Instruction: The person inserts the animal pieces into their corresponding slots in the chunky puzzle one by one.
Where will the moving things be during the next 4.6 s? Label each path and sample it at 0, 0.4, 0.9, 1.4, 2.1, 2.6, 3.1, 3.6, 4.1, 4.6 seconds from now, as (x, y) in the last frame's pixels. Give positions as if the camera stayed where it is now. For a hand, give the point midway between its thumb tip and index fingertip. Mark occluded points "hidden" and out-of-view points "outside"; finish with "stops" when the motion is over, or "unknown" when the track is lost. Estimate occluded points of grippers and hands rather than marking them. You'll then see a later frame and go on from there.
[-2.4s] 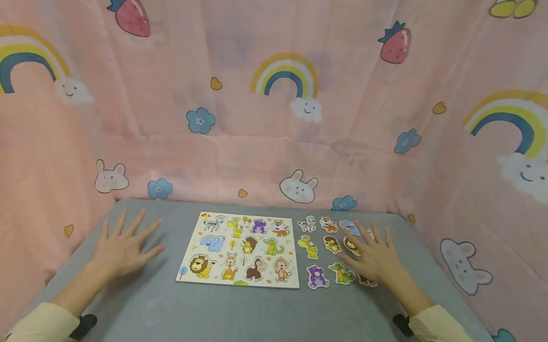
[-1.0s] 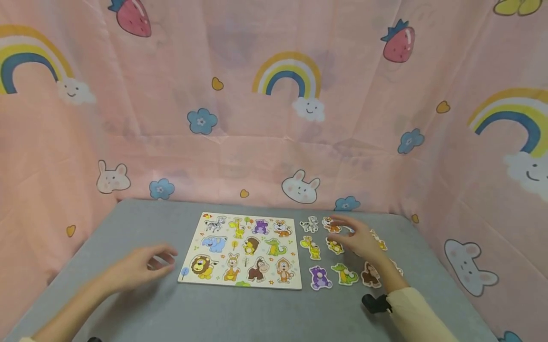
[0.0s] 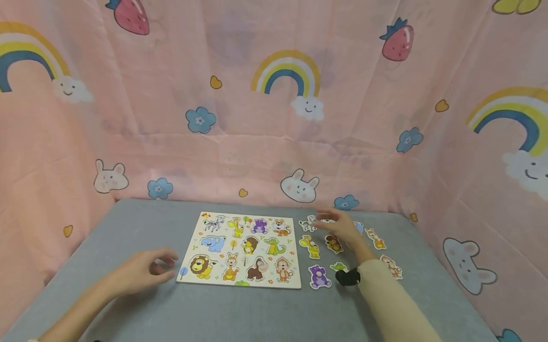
zebra puzzle piece: (308, 224) (308, 224) (308, 224) (307, 225) (307, 226) (307, 223) (307, 223) (303, 224) (302, 223) (285, 222)
right hand: (323, 216) (318, 216) (315, 219) (314, 219) (315, 221) (315, 218) (315, 219) (311, 220) (308, 220) (294, 218)

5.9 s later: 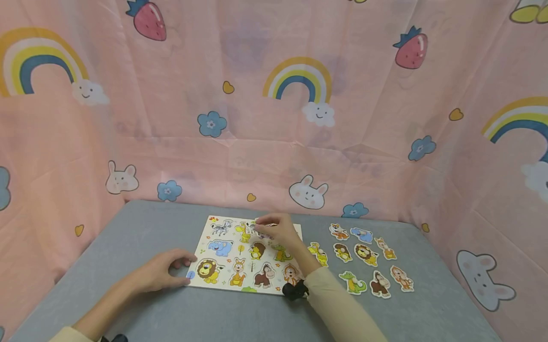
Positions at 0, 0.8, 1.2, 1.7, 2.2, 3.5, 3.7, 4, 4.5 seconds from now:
zebra puzzle piece: (255, 229) (241, 229) (234, 230) (227, 229) (222, 230) stops
right hand: (264, 224) (249, 225) (245, 225) (238, 224) (234, 225) (226, 224) stops

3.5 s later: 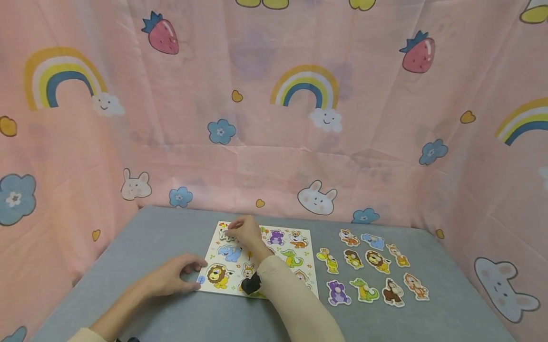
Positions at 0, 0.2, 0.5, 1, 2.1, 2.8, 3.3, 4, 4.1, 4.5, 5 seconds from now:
right hand: (236, 229) (236, 231) (236, 231) (236, 231) (237, 230) (237, 230) (238, 231) (238, 225) (240, 224) (259, 220) (280, 222)

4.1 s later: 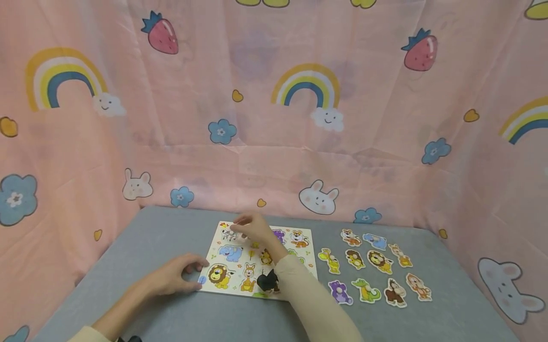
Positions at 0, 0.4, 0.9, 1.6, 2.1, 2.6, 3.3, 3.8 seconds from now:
right hand: (241, 224) (260, 220) (281, 222) (314, 230) (336, 240) (342, 253) (337, 257) (336, 257)

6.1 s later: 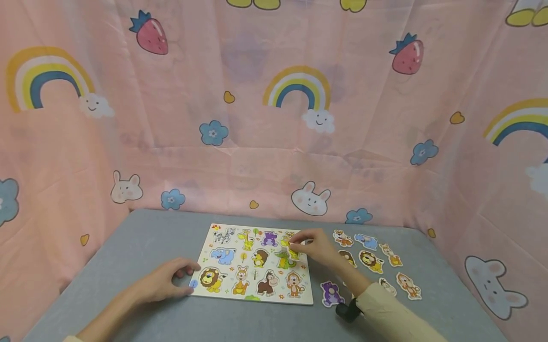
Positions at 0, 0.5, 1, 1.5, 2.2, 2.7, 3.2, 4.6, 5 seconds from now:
yellow giraffe puzzle piece: (289, 247) (282, 246) (274, 244) (266, 240) (258, 238) (253, 236) (247, 236) stops
right hand: (297, 243) (289, 242) (281, 238) (273, 236) (268, 234) (262, 231) (256, 231) (255, 234) (254, 235)

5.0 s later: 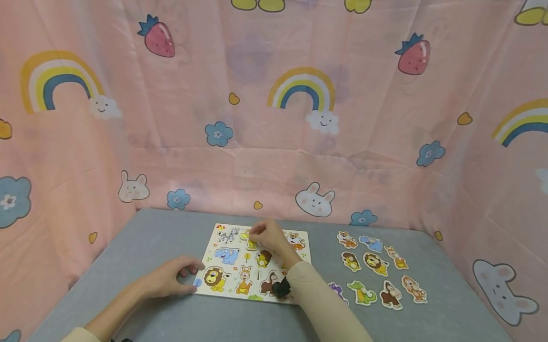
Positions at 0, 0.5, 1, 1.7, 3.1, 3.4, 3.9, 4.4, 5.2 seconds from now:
right hand: (258, 235) (257, 236) (257, 236) (259, 237) (258, 235) (258, 236) (257, 236) (258, 235) (287, 231)

